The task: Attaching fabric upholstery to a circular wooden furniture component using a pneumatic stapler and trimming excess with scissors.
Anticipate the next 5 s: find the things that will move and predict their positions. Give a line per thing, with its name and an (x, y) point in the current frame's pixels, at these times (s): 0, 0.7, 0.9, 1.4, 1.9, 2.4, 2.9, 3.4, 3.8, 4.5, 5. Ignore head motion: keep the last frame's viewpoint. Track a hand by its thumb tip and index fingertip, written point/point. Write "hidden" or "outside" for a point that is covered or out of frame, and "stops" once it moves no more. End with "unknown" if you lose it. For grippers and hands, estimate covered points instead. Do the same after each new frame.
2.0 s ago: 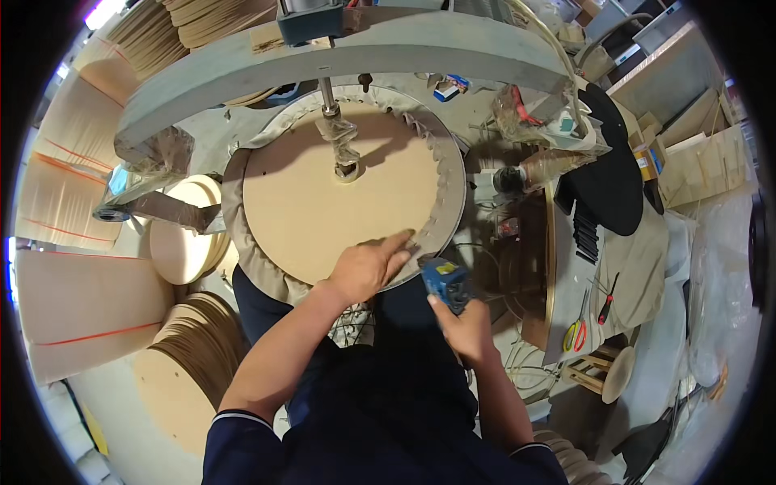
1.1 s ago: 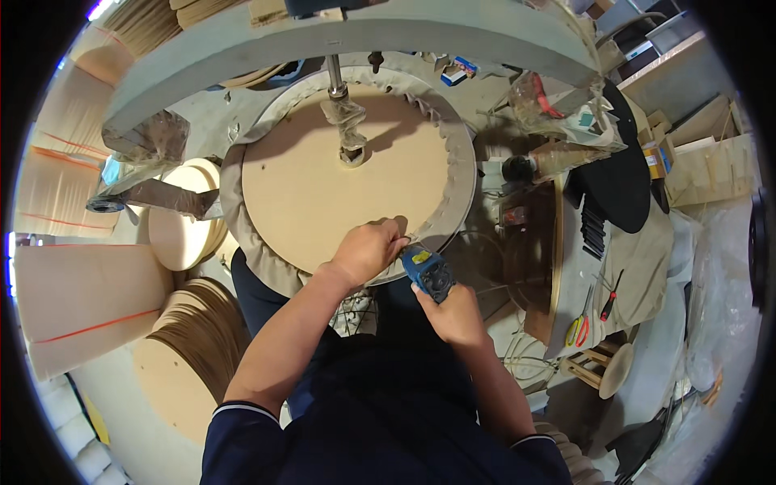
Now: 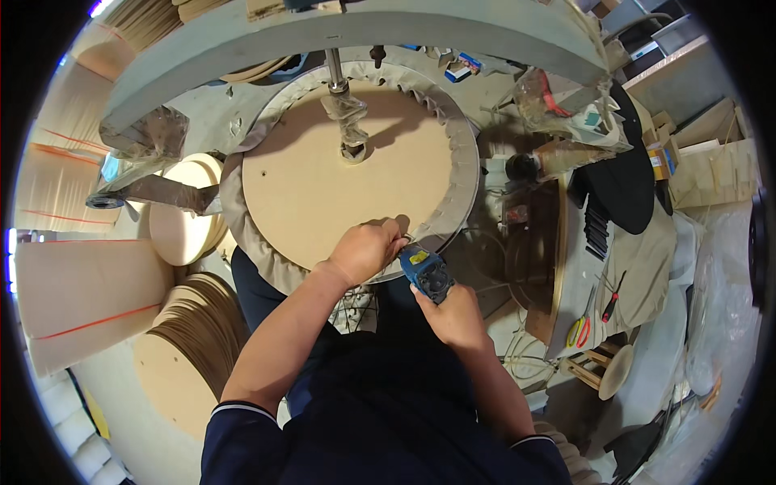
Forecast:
blue pneumatic stapler: (427, 274) (431, 294) (426, 288) (458, 288) (432, 292) (455, 280) (434, 292) (433, 272) (436, 297) (439, 274) (429, 294)
left hand: (404, 242)/(392, 239) (395, 257)/(387, 248) (398, 253)/(386, 246) (405, 272)/(417, 249) (403, 250)/(390, 243) (419, 256)/(426, 233) (403, 249)/(391, 242) (409, 238)/(401, 228) (390, 257)/(391, 251) (408, 243)/(406, 226) (393, 254)/(386, 245)
right hand: (415, 293)/(426, 282) (419, 313)/(427, 298) (415, 306)/(424, 295) (440, 304)/(446, 303) (420, 309)/(429, 297) (438, 295)/(446, 293) (420, 309)/(429, 296) (419, 288)/(432, 281) (424, 315)/(432, 302) (424, 291)/(434, 287) (417, 312)/(424, 300)

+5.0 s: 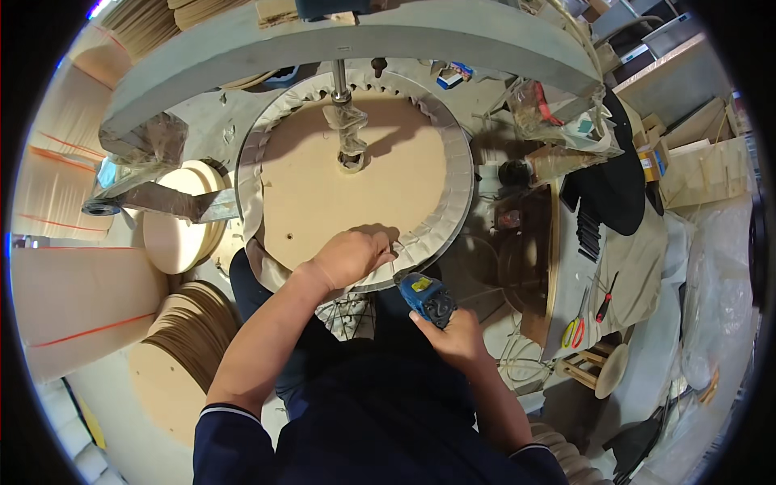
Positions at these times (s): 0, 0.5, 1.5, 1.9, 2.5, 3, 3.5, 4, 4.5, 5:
blue pneumatic stapler: (427, 299) (429, 273) (425, 279) (452, 298) (424, 286) (448, 299) (424, 289) (460, 289) (427, 296) (455, 288)
left hand: (391, 261)/(384, 252) (410, 243)/(399, 235) (407, 247)/(393, 241) (394, 278)/(402, 266) (403, 252)/(390, 244) (396, 274)/(404, 255) (404, 255)/(391, 246) (400, 269)/(408, 252) (400, 258)/(386, 248) (412, 260)/(417, 243)
right hand: (416, 318)/(422, 306) (417, 290)/(429, 290) (414, 295)/(424, 286) (436, 313)/(441, 310) (412, 302)/(422, 294) (431, 314)/(438, 311) (413, 306)/(424, 296) (440, 304)/(448, 305) (416, 313)/(424, 302) (437, 304)/(444, 304)

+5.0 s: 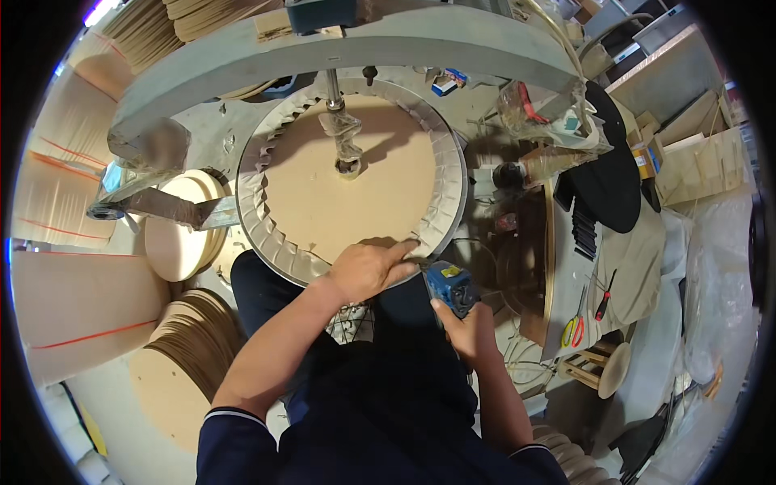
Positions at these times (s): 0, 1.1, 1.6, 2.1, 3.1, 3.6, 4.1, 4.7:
blue pneumatic stapler: (450, 289) (447, 287) (433, 297) (440, 298) (425, 279) (437, 300) (417, 293) (452, 295)
left hand: (407, 262)/(411, 245) (410, 262)/(412, 243) (394, 258)/(386, 253) (394, 277)/(408, 258) (405, 249)/(395, 242) (380, 274)/(385, 266) (397, 260)/(383, 253) (392, 271)/(407, 258)
right hand: (432, 304)/(440, 304) (431, 300)/(437, 301) (420, 315)/(427, 306) (425, 314)/(431, 305) (416, 297)/(427, 290) (423, 315)/(430, 306) (407, 309)/(419, 301) (435, 310)/(441, 310)

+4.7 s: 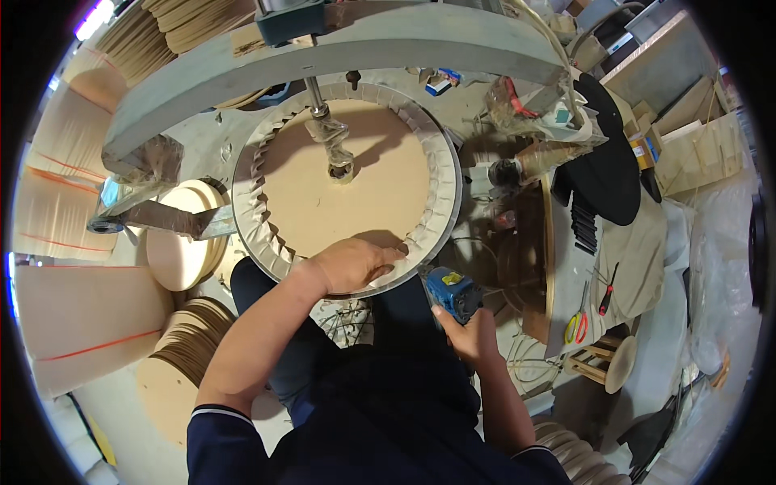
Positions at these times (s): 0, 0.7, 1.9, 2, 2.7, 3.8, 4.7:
blue pneumatic stapler: (452, 295) (420, 288) (420, 286) (419, 285) (420, 297) (541, 300) (565, 289)
left hand: (391, 272)/(406, 259) (397, 256)/(387, 251) (389, 257)/(387, 255) (390, 257)/(388, 255) (372, 263)/(382, 255) (355, 255)/(362, 249) (383, 269)/(380, 254)
right hand: (435, 310)/(441, 310) (410, 306)/(420, 297) (408, 302)/(419, 292) (408, 299)/(420, 290) (409, 314)/(418, 297) (527, 318)/(551, 298) (568, 328)/(577, 323)

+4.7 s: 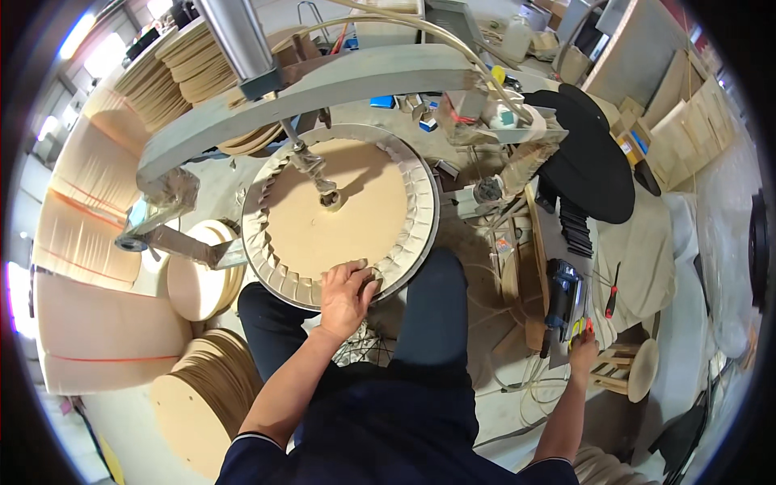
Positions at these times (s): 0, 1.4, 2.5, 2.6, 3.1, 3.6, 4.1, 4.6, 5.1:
red and yellow scissors: (583, 321) (390, 285) (373, 301) (375, 301) (366, 297) (380, 283) (386, 274) (400, 263) (388, 288)
left hand: (374, 287)/(369, 273) (332, 291)/(327, 289) (339, 286)/(334, 282) (339, 283)/(334, 279) (328, 273)/(330, 275) (312, 227)/(307, 216) (315, 230)/(311, 231) (327, 344)/(327, 337) (351, 325)/(350, 302)
right hand: (578, 339)/(588, 333) (416, 303)/(414, 274) (382, 312)/(398, 290) (382, 316)/(401, 295) (367, 309)/(394, 297) (380, 296)/(406, 292) (383, 290)/(410, 285) (401, 275)/(424, 268) (390, 300)/(414, 289)

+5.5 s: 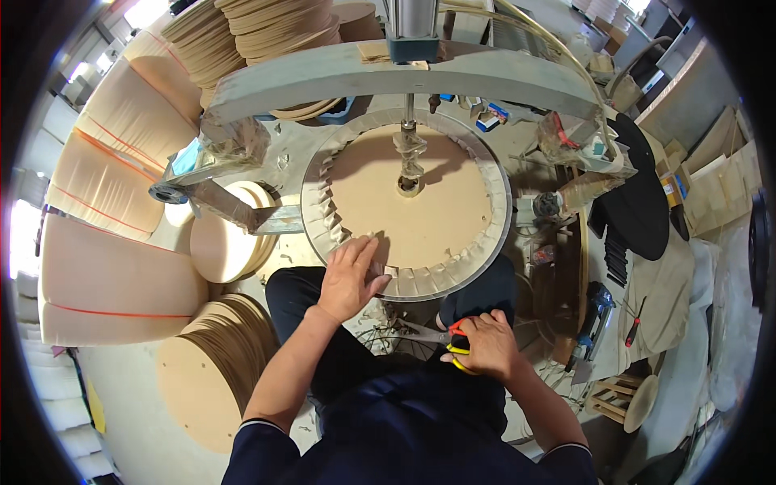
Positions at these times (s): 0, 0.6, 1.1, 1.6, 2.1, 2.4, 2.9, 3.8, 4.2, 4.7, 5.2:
red and yellow scissors: (449, 339) (469, 314) (453, 285) (443, 290) (447, 290) (448, 293) (455, 290) (432, 293) (442, 288) (438, 286) (429, 289)
small beige fabric scrap: hidden hidden hidden hidden (404, 259) (411, 263) (419, 262) (436, 222) (380, 301) hidden hidden
left hand: (382, 276)/(379, 246) (391, 288)/(391, 281) (394, 280)/(396, 273) (396, 276)/(399, 270) (400, 263)/(402, 262) (406, 264)/(408, 264) (416, 260)/(418, 263) (429, 222)/(431, 223) (378, 298)/(380, 298) (389, 269)/(390, 253) (389, 268)/(391, 263)
right hand: (445, 356)/(463, 330) (459, 330)/(479, 305) (454, 302)/(467, 274) (444, 304)/(459, 281) (448, 309)/(466, 287) (446, 311)/(468, 288) (451, 308)/(472, 284) (422, 307)/(450, 295) (431, 304)/(458, 291) (434, 304)/(455, 279) (427, 307)/(448, 282)

